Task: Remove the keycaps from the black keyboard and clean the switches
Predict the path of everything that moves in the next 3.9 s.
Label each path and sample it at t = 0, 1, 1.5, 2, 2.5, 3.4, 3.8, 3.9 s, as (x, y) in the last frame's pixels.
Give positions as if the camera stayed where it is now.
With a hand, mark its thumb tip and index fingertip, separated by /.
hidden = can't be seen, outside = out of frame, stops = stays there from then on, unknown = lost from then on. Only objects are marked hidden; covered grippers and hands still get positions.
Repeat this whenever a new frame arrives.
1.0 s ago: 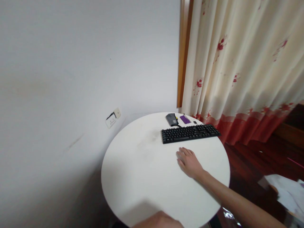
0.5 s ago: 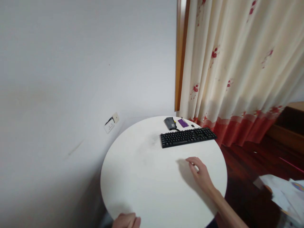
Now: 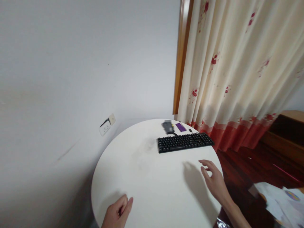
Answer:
black wired keyboard: (185, 142) (184, 142) (165, 150) (164, 149) (163, 149) (165, 151) (164, 152) (167, 152)
gray zipper pouch: (168, 127) (168, 127) (168, 127) (168, 127) (168, 128) (126, 136) stops
purple cloth: (181, 127) (181, 127) (181, 127) (180, 127) (178, 130) (150, 133) (136, 135) (136, 135)
left hand: (135, 199)/(121, 215) (163, 143)/(160, 141) (139, 158)/(136, 151) (140, 160)/(137, 151) (138, 160)/(136, 152) (141, 163)/(138, 154) (140, 162)/(136, 154) (139, 161)/(136, 153)
right hand: (203, 167)/(199, 162) (206, 137)/(207, 139) (190, 132)/(191, 132) (181, 127)/(183, 126) (173, 124)/(176, 123) (127, 132)/(137, 126) unknown

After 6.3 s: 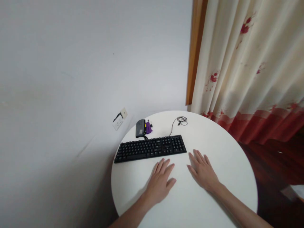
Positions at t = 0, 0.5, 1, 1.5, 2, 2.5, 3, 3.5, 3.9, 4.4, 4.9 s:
black wired keyboard: (151, 148) (151, 148) (153, 148) (165, 147) (182, 146) (183, 140) (178, 141) stops
left hand: (174, 180)/(175, 165) (171, 179)/(175, 167) (122, 151)/(121, 147) (138, 152)/(135, 147) (154, 158)/(154, 146) (147, 144)/(147, 145) (147, 135)/(147, 138) (146, 138)/(147, 141) stops
right hand: (189, 165)/(190, 154) (189, 165)/(190, 154) (188, 150)/(189, 144) (192, 148)/(194, 142) (214, 142)/(215, 140) (230, 127)/(225, 129) (211, 126)/(209, 134) (191, 109)/(195, 100) (146, 154)/(151, 140) (174, 140)/(177, 128) (209, 118)/(216, 107)

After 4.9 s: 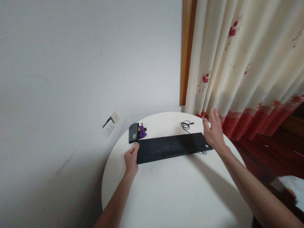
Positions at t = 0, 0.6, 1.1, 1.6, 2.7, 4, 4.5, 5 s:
black wired keyboard: (173, 146) (171, 147) (173, 146) (176, 143) (178, 164) (180, 154) (180, 154) (177, 155)
gray zipper pouch: (133, 132) (133, 132) (133, 132) (133, 132) (133, 132) (132, 129) (128, 134) (129, 135)
left hand: (139, 145)/(141, 146) (140, 146)/(141, 149) (140, 145)/(140, 151) (136, 154)/(136, 151) (136, 177)/(136, 166) (139, 137)/(141, 134) (141, 130)/(140, 130) (143, 129)/(141, 128)
right hand: (204, 120)/(210, 109) (199, 141)/(202, 136) (202, 137)/(204, 134) unknown

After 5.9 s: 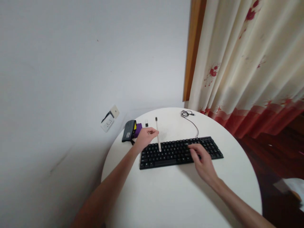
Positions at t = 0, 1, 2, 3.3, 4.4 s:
thin white cleaning brush: (158, 134) (175, 139) (177, 137) (169, 146) (162, 145)
left hand: (158, 132)/(157, 135) (139, 143)/(143, 142) (139, 143)/(143, 144) (142, 145)/(143, 143) (140, 148)/(143, 144)
right hand: (193, 150)/(189, 147) (179, 143)/(177, 143) (183, 140)/(181, 140) (176, 147)/(172, 148) (167, 144)/(169, 147)

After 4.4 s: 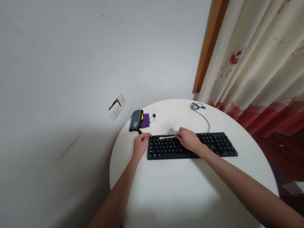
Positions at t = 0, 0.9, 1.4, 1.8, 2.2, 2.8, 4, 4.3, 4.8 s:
thin white cleaning brush: (171, 137) (225, 133) (239, 132) (230, 122) (166, 139) (161, 141) (210, 138) (226, 137) (245, 137)
right hand: (176, 136)/(177, 139) (231, 132)/(230, 134) (246, 132)/(244, 134) (238, 123)/(237, 124) (173, 138)/(173, 141) (166, 140)/(166, 143) (217, 137)/(215, 139) (233, 136)/(231, 138) (254, 136)/(251, 137)

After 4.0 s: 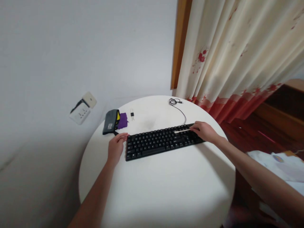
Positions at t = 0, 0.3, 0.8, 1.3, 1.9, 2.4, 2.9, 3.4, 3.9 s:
thin white cleaning brush: (186, 130) (198, 128) (213, 125) (184, 120) (136, 142) (142, 143) (162, 140) (177, 135) (198, 131)
right hand: (191, 129)/(190, 131) (204, 126)/(203, 128) (218, 123)/(217, 125) (192, 120)/(191, 121) (139, 142)/(142, 143) (148, 141)/(150, 144) (168, 138)/(167, 140) (183, 134)/(182, 136) (203, 129)/(202, 131)

